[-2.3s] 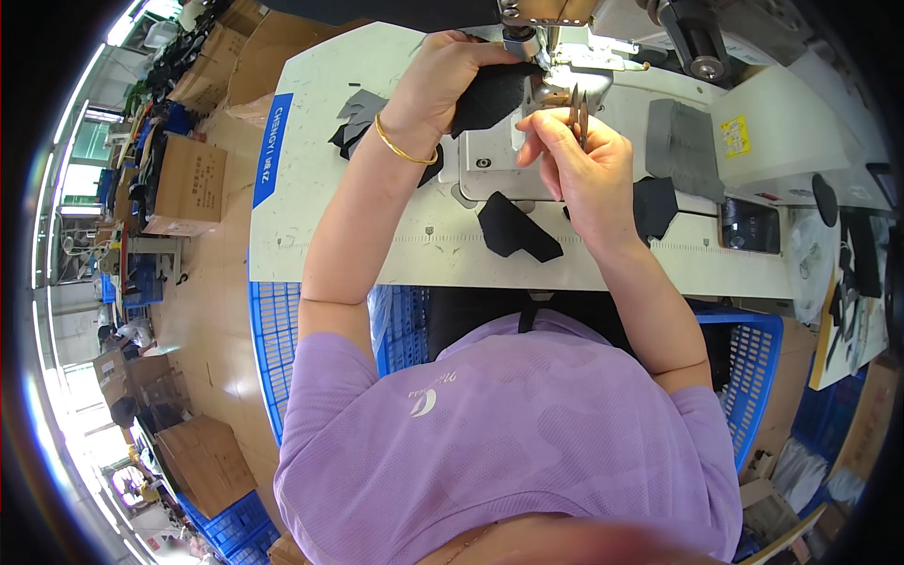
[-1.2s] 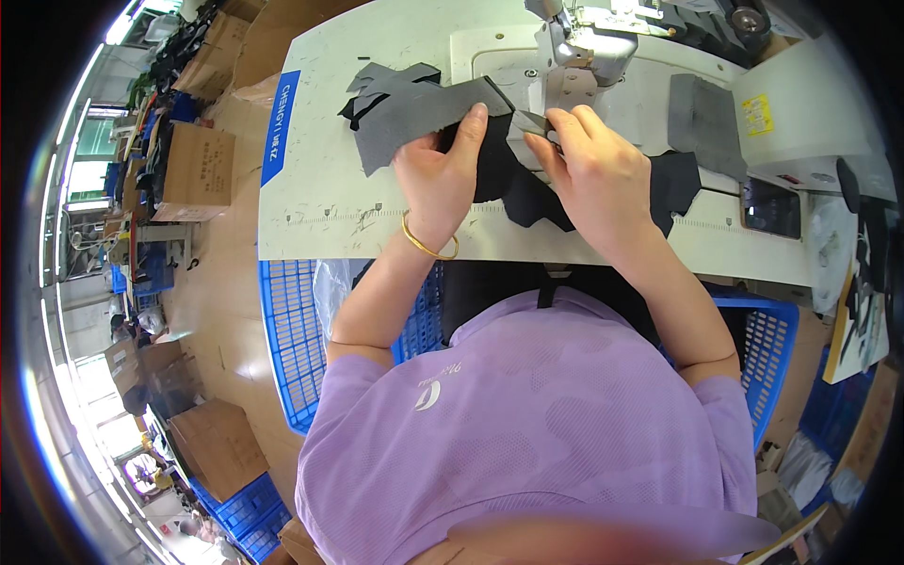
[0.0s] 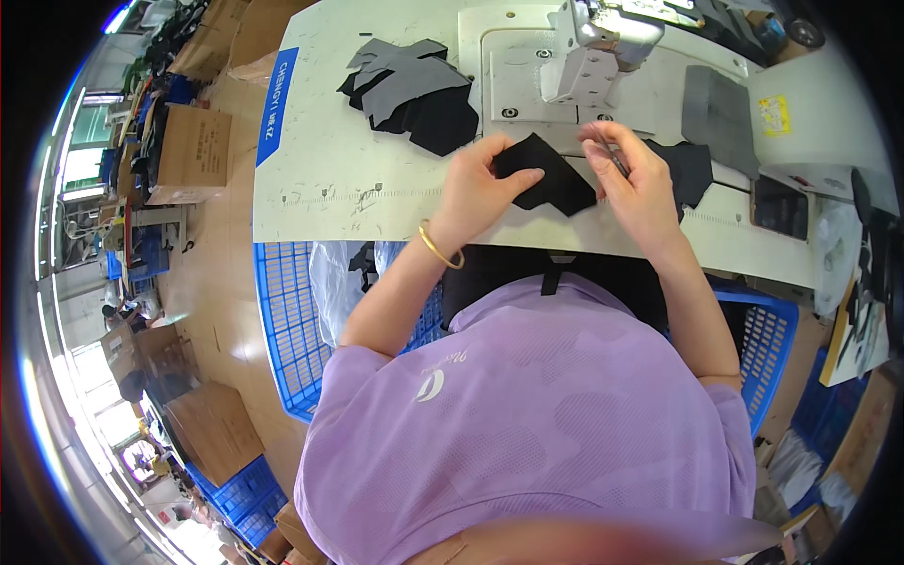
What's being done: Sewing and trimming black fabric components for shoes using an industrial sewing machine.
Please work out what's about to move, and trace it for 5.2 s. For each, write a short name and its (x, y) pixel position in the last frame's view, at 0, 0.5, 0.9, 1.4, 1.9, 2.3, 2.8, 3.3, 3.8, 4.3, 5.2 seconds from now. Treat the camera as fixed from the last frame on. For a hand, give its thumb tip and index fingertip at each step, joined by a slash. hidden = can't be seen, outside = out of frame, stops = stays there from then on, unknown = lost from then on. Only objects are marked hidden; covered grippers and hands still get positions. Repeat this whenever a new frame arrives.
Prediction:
metal thread snips: (613, 153) (613, 148) (631, 160) (699, 70) (740, 66) (638, 141) (625, 141) (642, 153) (641, 150) (653, 84) (655, 59)
black fabric shoe panel: (548, 175) (566, 150) (564, 137) (559, 174) (565, 162) (576, 162) (574, 200) (574, 195) (576, 189) (573, 116) (558, 79)
gray fabric strip: (718, 119) (718, 119) (718, 119) (714, 124) (723, 111) (534, 138) (507, 139) (507, 131) (508, 120) (505, 29) outside
left hand: (535, 173)/(518, 160) (561, 120)/(551, 118) (554, 126)/(525, 71) (559, 148)/(558, 151) (561, 140)/(557, 139) (566, 135)/(570, 120) (571, 142)/(574, 123) (558, 118)/(560, 115) (569, 107)/(572, 114) (578, 38)/(578, 58) (578, 15)/(580, 12)
right hand: (588, 144)/(595, 148) (587, 157)/(588, 162) (605, 155)/(602, 146) (699, 71)/(698, 54) (732, 66)/(732, 51) (590, 143)/(589, 158) (585, 142)/(587, 159) (600, 143)/(604, 147) (606, 141)/(601, 152) (609, 74)/(602, 92) (609, 48)/(598, 83)

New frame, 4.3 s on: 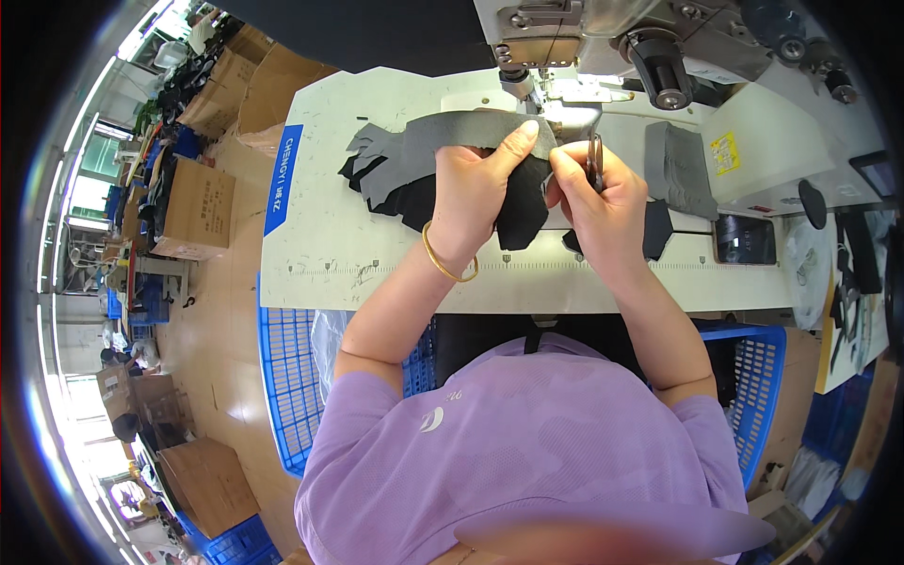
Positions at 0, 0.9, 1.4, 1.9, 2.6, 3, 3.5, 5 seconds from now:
metal thread snips: (595, 160) (594, 137) (583, 133) (581, 133) (571, 151) (570, 157) (547, 197) (587, 260)
black fabric shoe panel: (523, 202) (509, 173) (503, 160) (492, 155) (494, 131) (495, 135) (486, 131) (426, 211)
gray fabric strip: (470, 131) (470, 91) (475, 84) (476, 83) (476, 74) (475, 75) (435, 75) (395, 183)
black fabric shoe panel: (655, 227) (655, 227) (655, 227) (655, 227) (655, 227) (655, 227) (655, 227) (558, 246)
left hand: (530, 130)/(532, 147) (530, 108)/(533, 103) (523, 104)/(526, 99) (521, 107)/(528, 100) (517, 86)/(522, 76) (521, 82)/(523, 72) (488, 78)/(493, 78) (536, 251)/(525, 219)
right hand: (556, 158)/(553, 174) (555, 135)/(548, 167) (549, 134)/(542, 157) (547, 135)/(534, 156) (537, 157)/(523, 165) (536, 162)/(524, 173) (537, 181)/(522, 195) (584, 266)/(587, 244)

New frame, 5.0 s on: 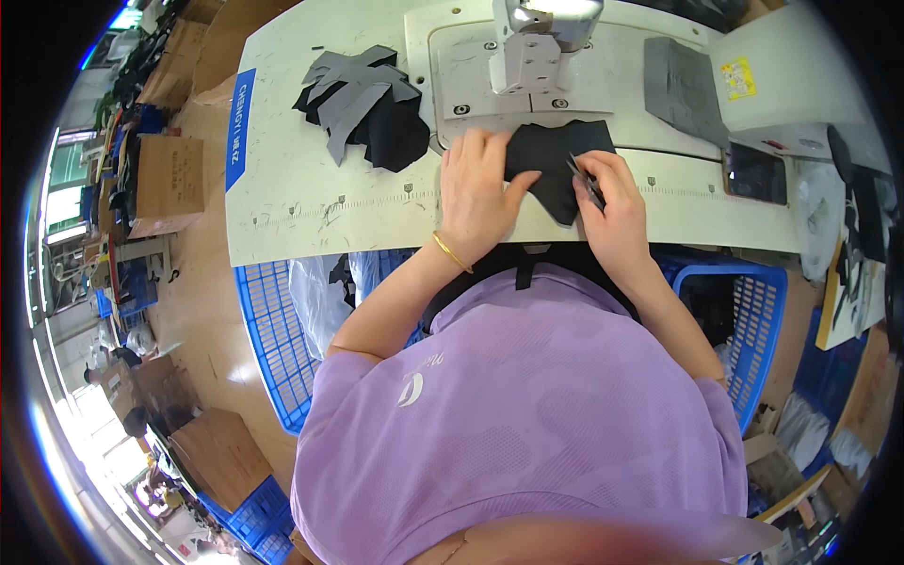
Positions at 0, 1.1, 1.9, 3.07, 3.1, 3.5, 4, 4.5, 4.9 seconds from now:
metal thread snips: (586, 182) (604, 151) (633, 107) (585, 124) (584, 124) (583, 120) (588, 110) (603, 155) (607, 154)
black fabric shoe panel: (554, 165) (521, 160) (517, 164) (533, 192) (533, 192) (530, 197) (533, 197) (532, 192) (539, 196)
gray fabric strip: (682, 90) (682, 90) (684, 84) (482, 124) (483, 128) (464, 131) stops
stack of black fabric panels: (517, 164) hidden (475, 158) stops
left hand: (526, 172)/(511, 136) (486, 155)/(506, 137) (498, 122)/(497, 127) (520, 140)/(521, 120) (520, 141)/(520, 121) (529, 125)/(530, 126) (529, 124)/(527, 114) (523, 114)/(523, 113) (525, 115)/(529, 122)
right hand: (583, 189)/(585, 164) (596, 123)/(565, 142) (646, 111)/(639, 95) (554, 137)/(566, 143) (554, 138)/(566, 144) (554, 138)/(563, 145) (554, 134)/(569, 144) (565, 144)/(561, 139) (568, 142)/(568, 149)

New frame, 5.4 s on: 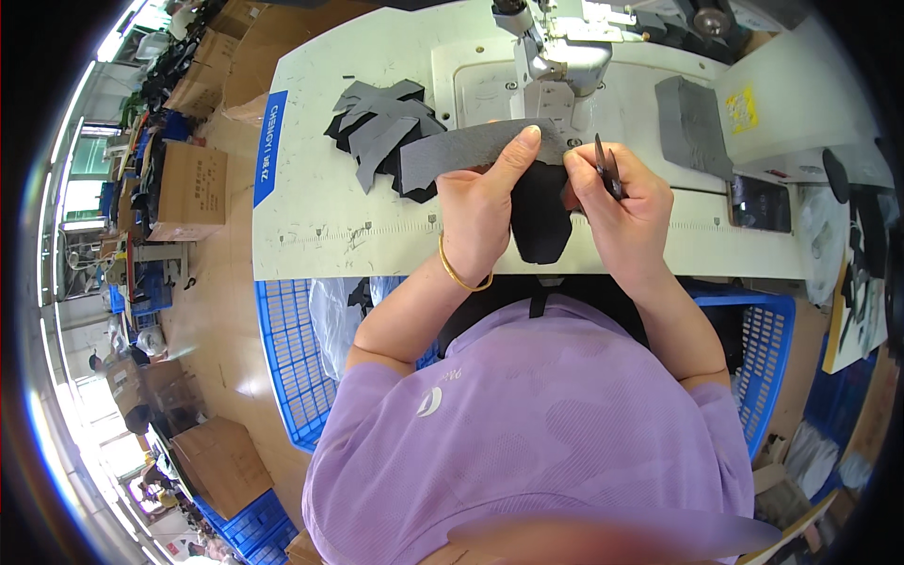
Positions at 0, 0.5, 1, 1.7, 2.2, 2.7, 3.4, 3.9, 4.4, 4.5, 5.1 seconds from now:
metal thread snips: (607, 168) (605, 87) (602, 80) (593, 77) (592, 93) (580, 99) (577, 107) (553, 142) (478, 136) (501, 135) (581, 167)
black fabric shoe panel: (541, 209) (521, 131) (510, 118) (495, 106) (494, 85) (494, 77) (489, 78) (449, 152) (431, 168) (427, 165) (414, 168)
gray fabric strip: (473, 145) (464, 56) (458, 41) (461, 24) (470, 21) (469, 19) (431, 60) (407, 91) (385, 125) (385, 119) (386, 132)
stack of black fabric panels: (493, 195) (493, 195) (493, 195) (493, 195) (493, 195) (493, 195) (493, 195) (493, 195) (493, 195) (493, 195) (553, 216)
left hand: (531, 135)/(536, 144) (526, 56)/(527, 61) (523, 46)/(528, 44) (519, 51)/(524, 45) (518, 36)/(525, 28) (513, 29)/(518, 24) (496, 26)/(505, 22) (447, 97)/(444, 93) (423, 127)/(420, 119) (418, 132)/(408, 130) (544, 194)/(528, 160)
right hand: (572, 159)/(571, 168) (567, 84)/(561, 105) (565, 77)/(557, 106) (557, 72)/(547, 104) (555, 92)/(538, 103) (549, 100)/(532, 109) (554, 115)/(534, 130) (540, 156)/(557, 138) (475, 149)/(505, 147) (496, 146)/(522, 146) (587, 177)/(588, 151)

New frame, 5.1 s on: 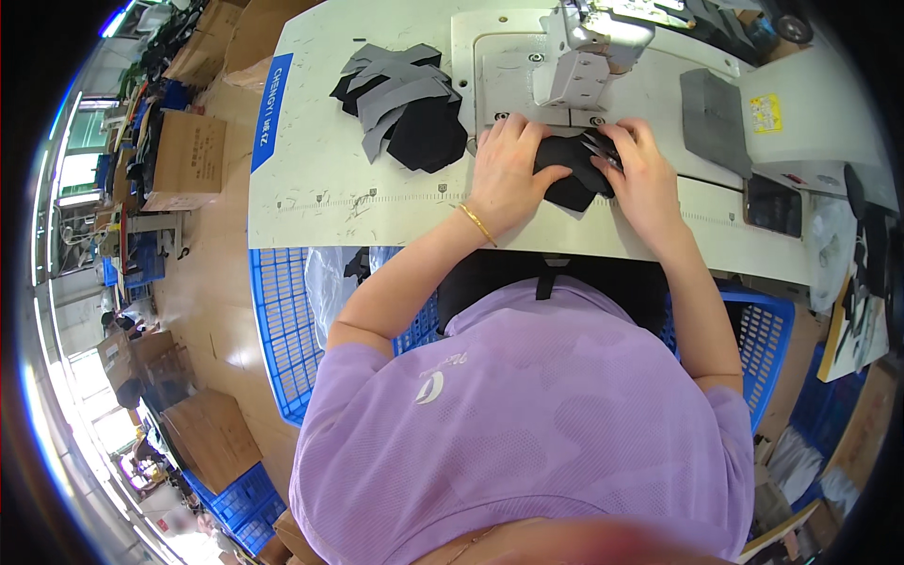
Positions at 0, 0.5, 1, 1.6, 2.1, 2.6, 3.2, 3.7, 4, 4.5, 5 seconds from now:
metal thread snips: (602, 147) (604, 164) (616, 166) (636, 179) (728, 166) (701, 129) (670, 94) (688, 107) (621, 172) (628, 164) (645, 156)
black fabric shoe panel: (572, 168) (564, 179) (562, 200) (572, 192) (698, 147) (642, 215) (609, 202) (636, 190) (630, 229) (619, 217) (599, 220)
gray fabric strip: (713, 120) (713, 120) (713, 120) (713, 120) (713, 120) (713, 120) (708, 118) (665, 113) (542, 192) (526, 161) (518, 160)
stack of black fabric panels: (568, 195) (575, 196) hidden hidden (590, 177) (604, 197) stops
left hand: (562, 171)/(548, 135) (567, 176)/(562, 140) (578, 172)/(568, 149) (607, 201)/(597, 174) (567, 190)/(576, 168) (621, 187)/(616, 170) (584, 158)/(579, 156) (565, 149)/(560, 145) (565, 157)/(567, 146) (554, 144)/(563, 145) (573, 148)/(572, 143)
right hand: (607, 158)/(611, 131) (621, 161)/(604, 137) (632, 156)/(604, 139) (637, 179)/(624, 167) (707, 159)/(706, 156) (612, 183)/(591, 179) (670, 100)/(670, 88) (679, 115)/(687, 101) (581, 187)/(592, 187) (595, 170)/(597, 173) (594, 164)/(605, 171)

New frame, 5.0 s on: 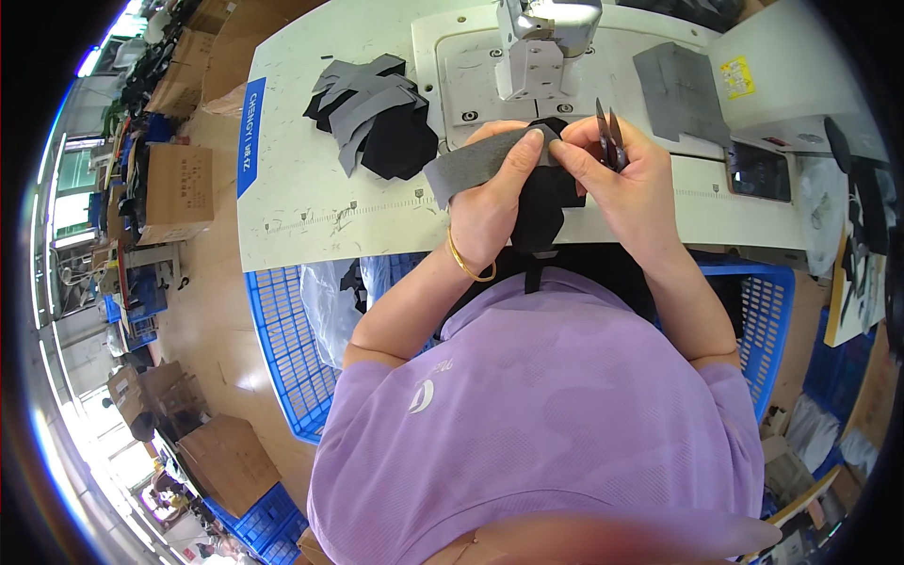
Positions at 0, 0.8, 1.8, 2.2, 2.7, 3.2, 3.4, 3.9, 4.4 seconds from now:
metal thread snips: (610, 137) (617, 159) (618, 142) (604, 77) (605, 43) (600, 34) (599, 38) (603, 49) (588, 38)
black fabric shoe panel: (538, 206) (539, 202) (535, 186) (512, 126) (496, 84) (487, 72) (483, 84) (477, 80) (469, 74)
gray fabric strip: (480, 158) (477, 146) (471, 121) (452, 51) (448, 1) outside outside outside outside
left hand: (535, 139)/(535, 134) (528, 129)/(531, 129) (528, 107)/(532, 115) (506, 49)/(504, 57) (505, 7)/(514, 9) (506, 3)/(507, 3) (505, 14)/(510, 14) (510, 22)/(518, 18) (504, 19)/(508, 13)
right hand: (558, 152)/(572, 157) (567, 155)/(568, 153) (567, 137)/(563, 141) (550, 72)/(539, 79) (551, 36)/(539, 47) (550, 37)/(534, 55) (548, 44)/(532, 61) (555, 41)/(529, 60) (540, 39)/(518, 53)

